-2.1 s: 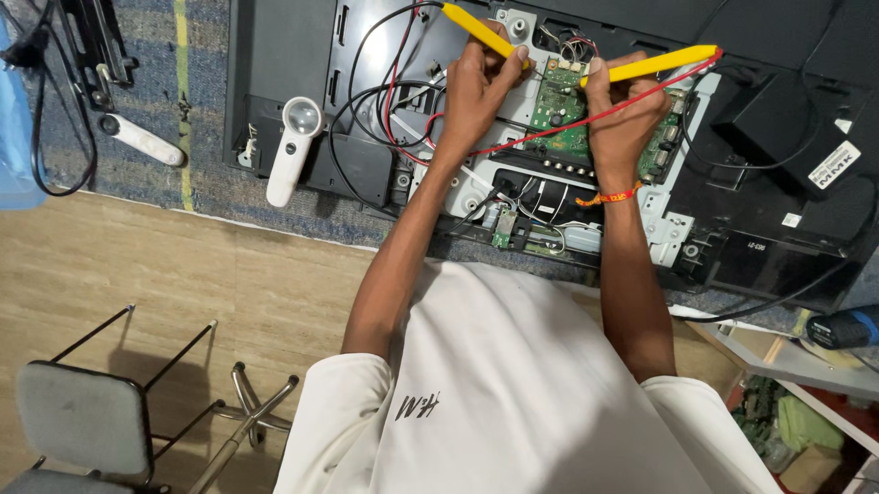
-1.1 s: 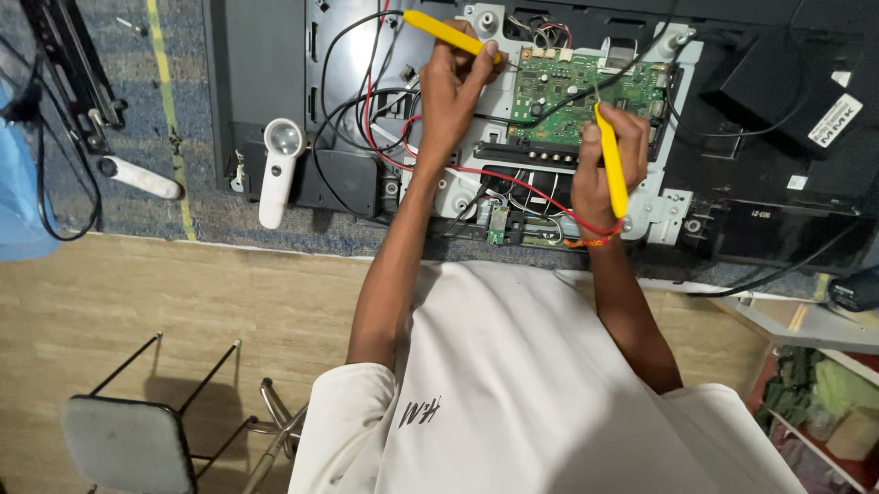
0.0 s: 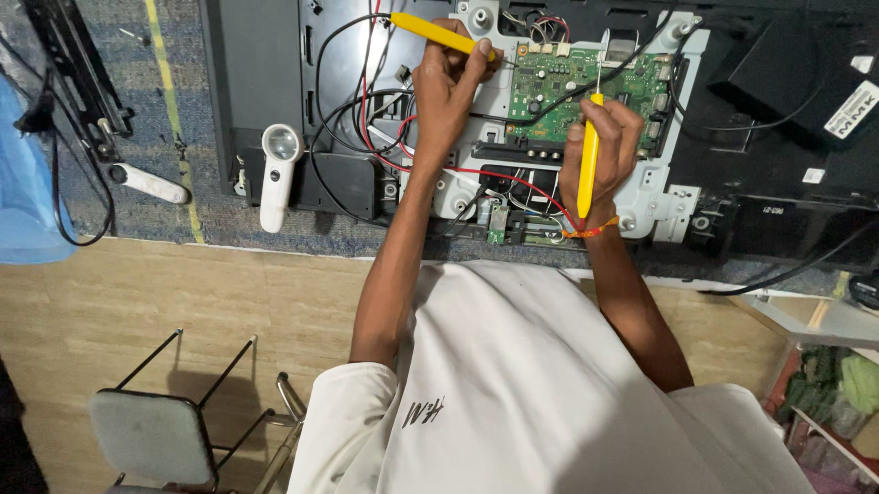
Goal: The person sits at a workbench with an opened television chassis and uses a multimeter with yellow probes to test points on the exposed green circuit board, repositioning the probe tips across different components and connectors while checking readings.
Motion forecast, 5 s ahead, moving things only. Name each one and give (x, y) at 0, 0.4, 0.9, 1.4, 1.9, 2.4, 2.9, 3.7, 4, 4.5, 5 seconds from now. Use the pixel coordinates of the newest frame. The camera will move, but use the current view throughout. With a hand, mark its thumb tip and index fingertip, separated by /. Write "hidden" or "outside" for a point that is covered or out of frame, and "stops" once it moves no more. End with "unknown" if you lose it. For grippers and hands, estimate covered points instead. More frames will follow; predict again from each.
yellow probe with black lead: (441, 36) (409, 92) (318, 143) (310, 161) (427, 46) (435, 29) (463, 53) stops
yellow probe with red lead: (589, 155) (614, 162) (596, 191) (605, 184) (595, 184) (592, 185) (593, 185) (593, 184) (593, 183) (592, 184) (617, 172)
left hand: (482, 44)/(472, 36) (456, 92)/(443, 83) (349, 170)/(327, 146) (366, 164)/(361, 145) (461, 41)/(451, 22) (464, 36)/(451, 9) (460, 91)/(443, 59) (475, 183)/(453, 178) (463, 170)/(455, 153) (501, 193)/(495, 183) (497, 189)/(498, 177)
right hand: (578, 125)/(586, 104) (602, 130)/(611, 113) (582, 162)/(592, 144) (589, 158)/(598, 139) (580, 154)/(589, 140) (578, 155)/(585, 139) (580, 156)/(587, 140) (579, 154)/(585, 140) (579, 154)/(585, 140) (578, 155)/(584, 140) (602, 141)/(624, 118)

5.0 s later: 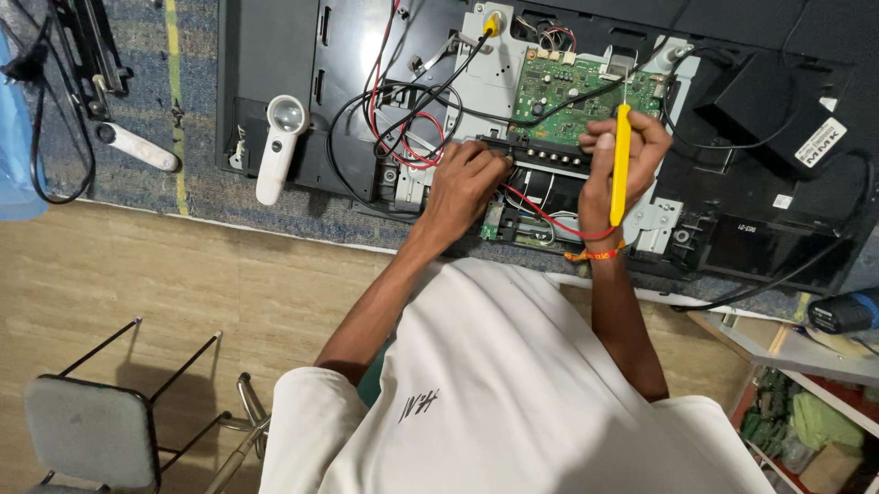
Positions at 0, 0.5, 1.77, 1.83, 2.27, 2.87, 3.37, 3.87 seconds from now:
yellow probe with red lead: (621, 165) (616, 138) (601, 139) (600, 139) (595, 140) (601, 146) (621, 139) (605, 131)
right hand: (608, 133)/(631, 113) (599, 113)/(618, 93) (588, 111)/(604, 95) (588, 111)/(604, 94) (582, 114)/(599, 97) (590, 119)/(606, 103) (609, 111)/(625, 91) (583, 107)/(591, 97)

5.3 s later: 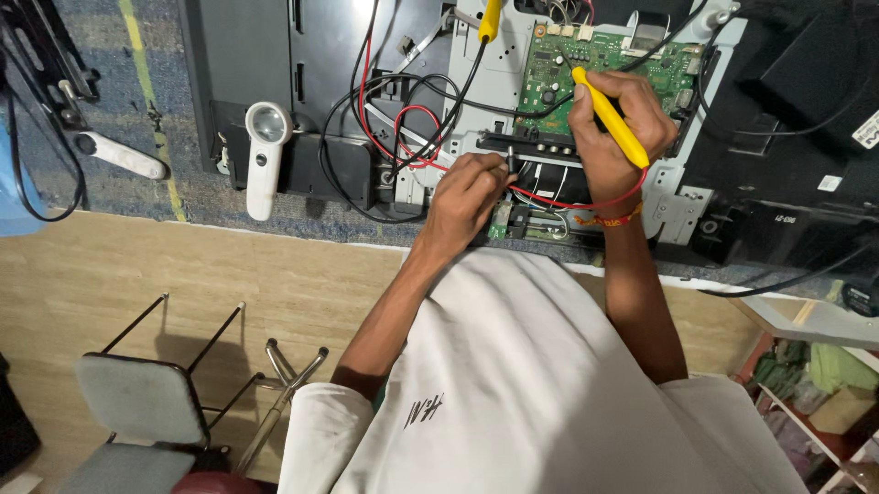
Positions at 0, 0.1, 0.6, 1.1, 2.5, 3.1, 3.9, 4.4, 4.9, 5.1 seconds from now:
left hand: (511, 183)/(502, 173) (504, 187)/(503, 169) (501, 178)/(503, 166) (506, 179)/(502, 166) (514, 167)/(518, 112) (516, 165)/(533, 116) (516, 161)/(528, 117) stops

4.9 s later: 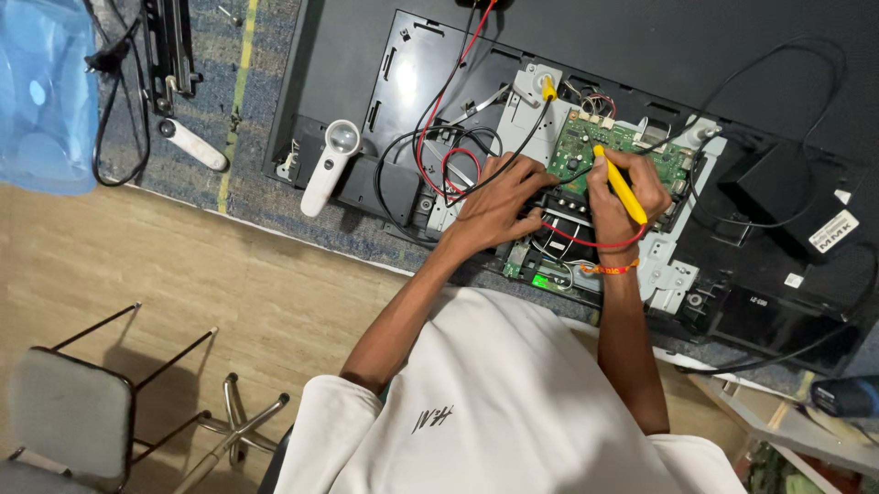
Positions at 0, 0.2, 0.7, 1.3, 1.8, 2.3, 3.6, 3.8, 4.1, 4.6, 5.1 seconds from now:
left hand: (536, 215)/(553, 181) (537, 215)/(553, 182) (536, 214)/(553, 180) (536, 216)/(553, 183) (536, 216)/(552, 182) (535, 215)/(552, 182) (534, 216)/(551, 182) (535, 215)/(553, 182) (534, 215)/(552, 182) (540, 216)/(552, 180) (544, 127)/(520, 94)

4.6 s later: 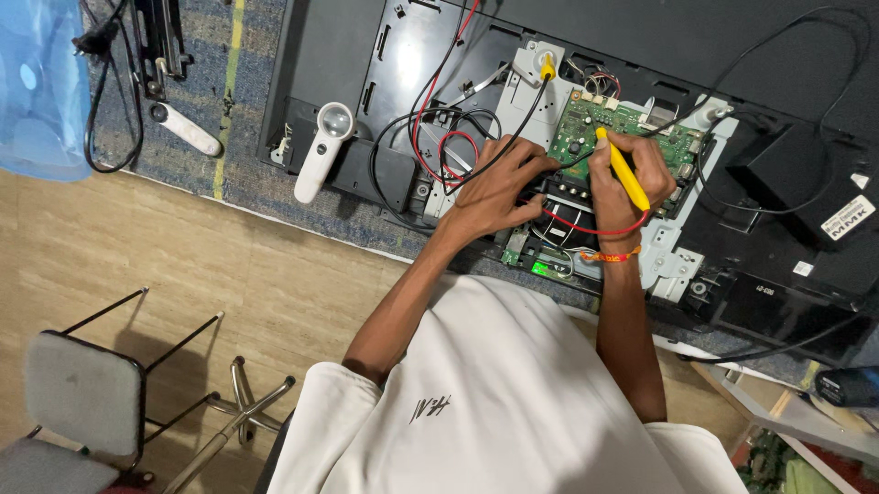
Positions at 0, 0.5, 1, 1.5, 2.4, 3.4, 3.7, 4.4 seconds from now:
yellow probe with black lead: (548, 66) (548, 66) (510, 53) (519, 98) (512, 98) (530, 94) (576, 108) (562, 99)
left hand: (540, 202)/(552, 164) (545, 109)/(520, 74) (544, 64)/(539, 47) (553, 105)/(546, 90) (548, 106)/(541, 93) (559, 103)/(552, 89) (588, 114)/(573, 105) (582, 107)/(564, 105)

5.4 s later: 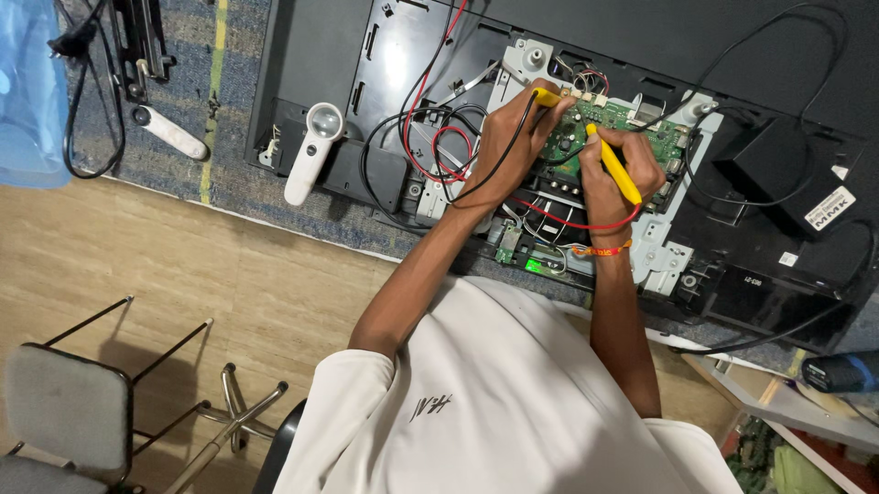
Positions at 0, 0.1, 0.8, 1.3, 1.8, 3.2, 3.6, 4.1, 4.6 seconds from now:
yellow probe with black lead: (549, 97) (546, 96) (545, 97) (542, 96) (538, 97) (545, 89) (546, 92) (546, 101) (542, 115)
yellow probe with red lead: (614, 163) (613, 165) (613, 166) (613, 166) (613, 164) (624, 156) (627, 159) (629, 174) (632, 189)
left hand: (569, 105)/(554, 101) (568, 108)/(554, 96) (567, 106)/(552, 94) (565, 106)/(550, 94) (562, 106)/(547, 93) (564, 102)/(549, 82) (564, 103)/(553, 89) (566, 110)/(553, 93) (564, 119)/(553, 98)
right hand: (595, 137)/(603, 133) (594, 138)/(602, 134) (593, 139)/(602, 135) (595, 140)/(603, 136) (594, 137)/(603, 135) (604, 137)/(611, 127) (608, 136)/(611, 134) (612, 147)/(615, 144) (613, 154)/(623, 155)

